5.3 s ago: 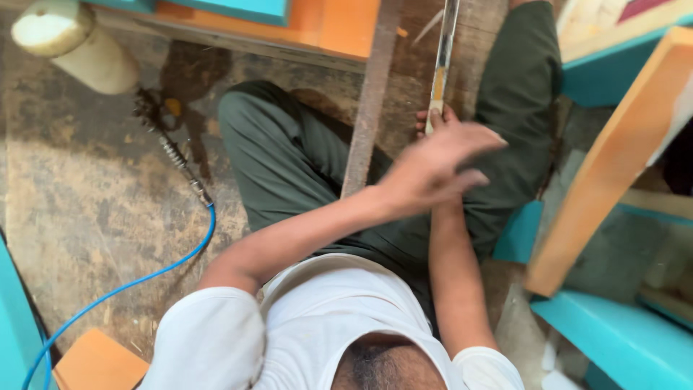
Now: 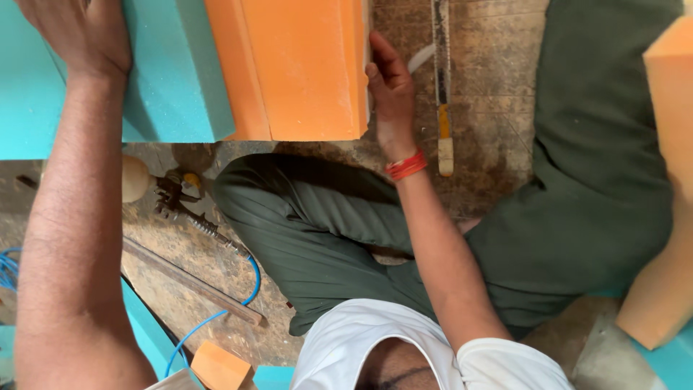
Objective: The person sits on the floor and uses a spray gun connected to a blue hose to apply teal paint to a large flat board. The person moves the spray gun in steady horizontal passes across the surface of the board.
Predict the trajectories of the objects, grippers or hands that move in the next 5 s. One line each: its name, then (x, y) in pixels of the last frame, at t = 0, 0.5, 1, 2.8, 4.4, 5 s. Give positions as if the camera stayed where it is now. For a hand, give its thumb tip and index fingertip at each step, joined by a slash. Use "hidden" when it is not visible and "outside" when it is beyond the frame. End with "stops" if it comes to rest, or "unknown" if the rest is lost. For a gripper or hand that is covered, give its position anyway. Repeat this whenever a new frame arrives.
saw blade knife with yellow handle: (442, 81) (442, 81) (434, 94) (235, 358) stops
spray gun with white cup: (162, 193) (162, 193) (162, 193) hidden (420, 274) (191, 82)
blue air hose: (222, 314) (222, 314) (222, 314) (222, 314) (340, 366) (308, 385)
right hand: (372, 67)/(372, 42) (393, 69)/(392, 41) (455, 93)/(479, 64) (380, 312)/(366, 291) (282, 323)/(235, 201) (279, 123)/(278, 48)

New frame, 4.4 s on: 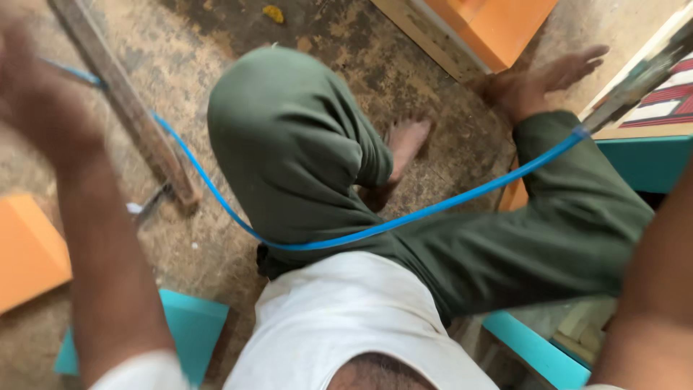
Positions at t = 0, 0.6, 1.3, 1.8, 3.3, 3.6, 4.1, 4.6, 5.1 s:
long metal straightedge bar: (125, 97) (125, 97) (125, 97) (125, 97) (110, 133) outside outside outside hidden
spray gun with white cup: (655, 70) outside hidden hidden outside hidden hidden hidden hidden
blue air hose: (346, 239) (304, 264) (331, 107) (377, 214) (278, 379) (198, 347) (212, 329) (57, 270) (207, 389)
right hand: (608, 49)/outside (552, 2)/outside outside unknown

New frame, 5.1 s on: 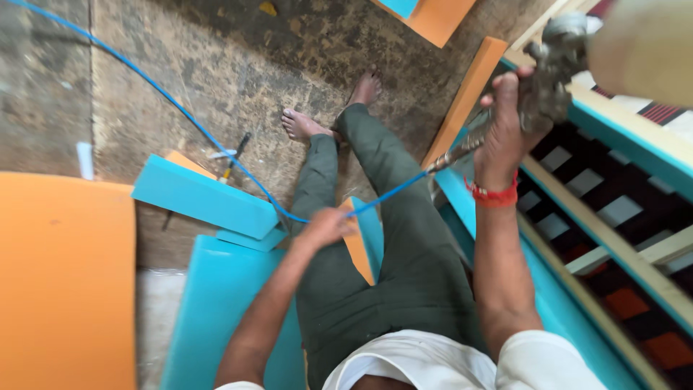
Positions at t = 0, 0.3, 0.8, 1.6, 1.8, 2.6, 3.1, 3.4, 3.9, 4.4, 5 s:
spray gun with white cup: (574, 65) (566, 8) outside outside outside outside outside outside (426, 86) (396, 134) (363, 106)
blue air hose: (292, 218) (168, 262) (239, 147) (213, 81) (205, 75) (202, 66) (175, 60) (169, 74) (171, 134) (121, 199) (115, 183)
left hand: (353, 233)/(349, 221) (217, 250)/(207, 252) (280, 147)/(277, 145) (226, 59)/(219, 58) (218, 52)/(211, 51) (213, 43)/(207, 44) (190, 36)/(180, 36) (183, 49)/(175, 46) (179, 99)/(176, 95) (134, 163)/(131, 159) (125, 151)/(122, 142)
right hand: (511, 78)/(526, 67) (510, 26)/(508, 24) outside outside outside outside outside outside (417, 57)/(405, 74) (367, 122)/(355, 131) (324, 103)/(318, 109)

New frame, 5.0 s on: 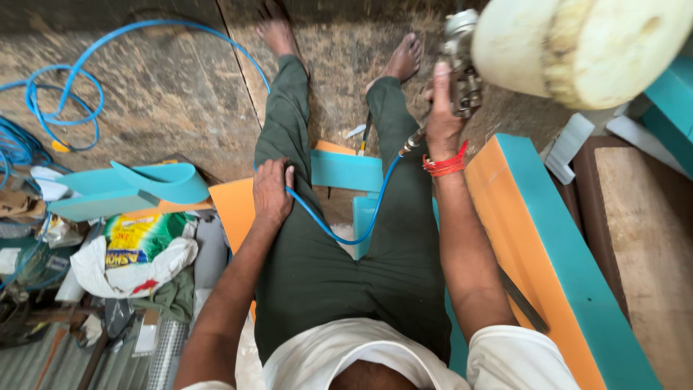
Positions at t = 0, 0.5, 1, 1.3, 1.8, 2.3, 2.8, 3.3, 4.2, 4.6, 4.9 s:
spray gun with white cup: (493, 54) outside outside outside outside outside outside hidden hidden hidden hidden
blue air hose: (292, 193) (276, 183) (266, 173) (267, 168) (262, 160) (258, 156) (236, 162) (132, 191) (38, 214) outside outside
left hand: (291, 168)/(287, 160) (272, 158)/(271, 150) (264, 151)/(264, 144) (273, 150)/(265, 142) (265, 145)/(261, 137) (255, 139)/(255, 132) (227, 141)/(224, 133) (123, 170)/(118, 165) (33, 213)/(41, 214) outside outside
right hand: (442, 69)/(437, 78) outside/(447, 2) outside outside outside outside outside unknown

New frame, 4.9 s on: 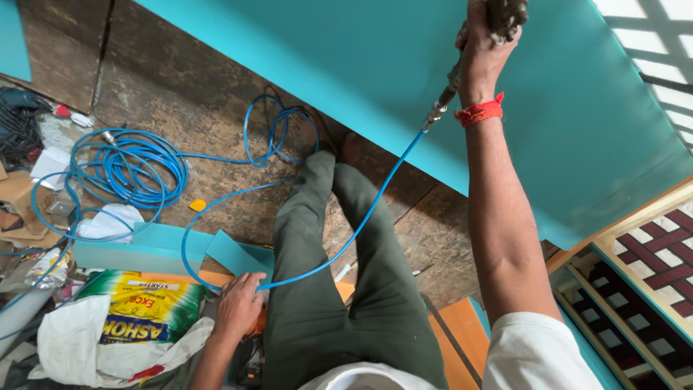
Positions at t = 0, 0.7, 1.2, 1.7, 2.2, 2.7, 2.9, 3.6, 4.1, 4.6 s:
spray gun with white cup: (504, 19) outside outside outside outside outside outside outside outside (207, 32)
blue air hose: (260, 287) (192, 210) (175, 174) (169, 164) (170, 160) (168, 157) (172, 157) (197, 174) (206, 190) (258, 234)
left hand: (259, 290)/(263, 272) (195, 191)/(189, 180) (171, 163)/(175, 151) (163, 161)/(166, 141) (163, 160)/(166, 139) (162, 159)/(163, 137) (166, 159)/(165, 138) (187, 167)/(188, 157) (195, 180)/(195, 171) (249, 217)/(241, 208)
right hand: outside/(476, 20) outside outside outside outside outside outside outside outside (177, 34)/(194, 41)

